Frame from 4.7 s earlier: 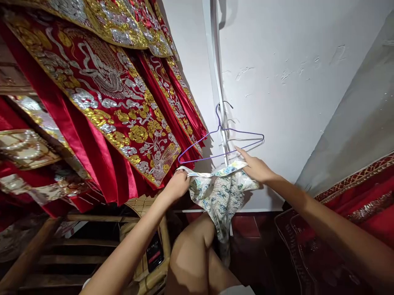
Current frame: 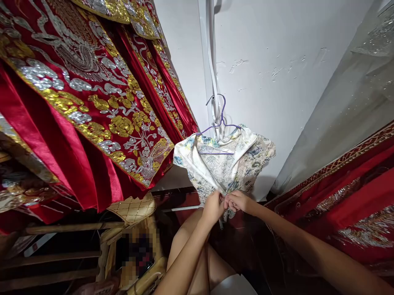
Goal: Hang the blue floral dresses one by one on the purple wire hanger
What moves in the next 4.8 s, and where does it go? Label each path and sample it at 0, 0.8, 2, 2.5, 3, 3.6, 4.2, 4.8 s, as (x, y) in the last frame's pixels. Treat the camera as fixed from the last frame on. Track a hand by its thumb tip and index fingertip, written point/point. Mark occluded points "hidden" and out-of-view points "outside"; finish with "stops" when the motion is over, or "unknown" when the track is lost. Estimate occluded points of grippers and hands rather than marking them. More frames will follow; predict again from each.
blue floral dress: (223, 168) (237, 179) (222, 203) (229, 215) (232, 205) (244, 217) (226, 192) (220, 190)
left hand: (222, 201)/(223, 199) (218, 164)/(218, 155) (188, 182)/(189, 180) (206, 190)/(207, 196) (264, 231)/(273, 243) (228, 198)/(218, 204) (223, 190)/(221, 190) (175, 169)/(177, 167)
right hand: (224, 196)/(227, 208) (232, 150)/(234, 163) (238, 214)/(227, 219) unknown

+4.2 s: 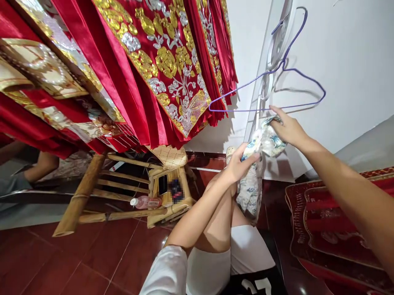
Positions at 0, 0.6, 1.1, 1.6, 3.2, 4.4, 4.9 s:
blue floral dress: (257, 160) (253, 156) (256, 151) (256, 152) (292, 142) (256, 161) (244, 150)
purple wire hanger: (276, 88) (276, 88) (276, 88) (276, 88) (325, 33) (270, 93) (270, 93)
left hand: (259, 154)/(256, 156) (208, 127)/(211, 126) (212, 122)/(217, 121) (207, 114)/(212, 110) (221, 94)/(215, 85) unknown
right hand: (270, 123)/(269, 110) (301, 138)/(291, 138) (297, 132)/(293, 136) (299, 138)/(295, 144) unknown

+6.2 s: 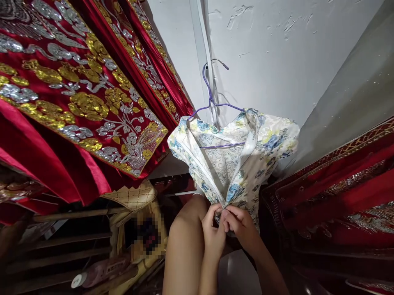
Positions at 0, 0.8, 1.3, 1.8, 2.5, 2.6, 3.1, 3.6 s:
blue floral dress: (229, 166) (224, 155) (233, 155) (227, 156) (238, 208) (235, 221) (242, 211) (219, 187)
left hand: (224, 213)/(225, 210) (237, 198)/(240, 201) (214, 135)/(216, 134) (172, 167)/(175, 166) (261, 228)/(264, 231) (271, 238)/(280, 237) (235, 216)/(228, 221) (183, 193)/(183, 197)
right hand: (221, 213)/(225, 228) (226, 134)/(222, 145) (225, 144)/(229, 158) (232, 186)/(234, 199) (250, 205)/(235, 211) (250, 208)/(236, 216) (240, 183)/(243, 186) (242, 147)/(240, 149)

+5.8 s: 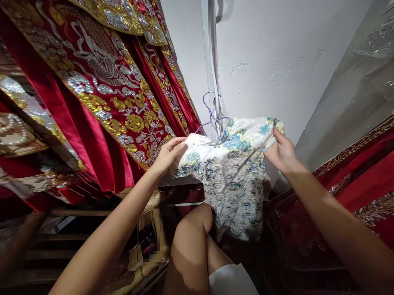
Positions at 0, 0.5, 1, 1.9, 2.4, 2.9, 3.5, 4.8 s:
blue floral dress: (231, 170) (206, 227) (210, 178) (221, 173) (221, 173) (214, 175) (222, 171) (214, 163)
purple wire hanger: (212, 125) (166, 178) (228, 134) (220, 132) stops
left hand: (187, 143)/(188, 140) (170, 141)/(183, 144) (187, 160)/(206, 165) (215, 204)/(212, 195) (216, 207)/(214, 197) (191, 203)/(187, 202) (225, 218)/(225, 218) (172, 133)/(173, 140)
right hand: (273, 126)/(256, 122) (223, 190)/(210, 165) (255, 159)/(256, 134) (224, 203)/(226, 215) (227, 202)/(228, 207) (236, 204)/(236, 208) (230, 173)/(232, 180) (223, 174)/(226, 178)

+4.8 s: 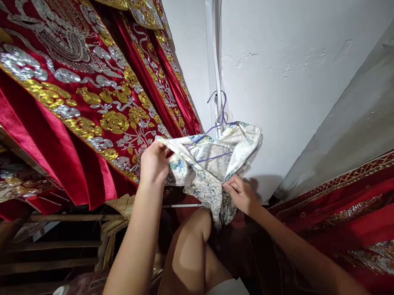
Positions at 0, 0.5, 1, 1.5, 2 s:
blue floral dress: (214, 170) (240, 183) (223, 220) (234, 224) (220, 209)
left hand: (165, 134)/(166, 142) (190, 180)/(190, 177) (241, 227)/(249, 229) (218, 216)/(216, 224) (185, 209)/(184, 216)
right hand: (224, 182)/(227, 188) (242, 211)/(241, 221) unknown

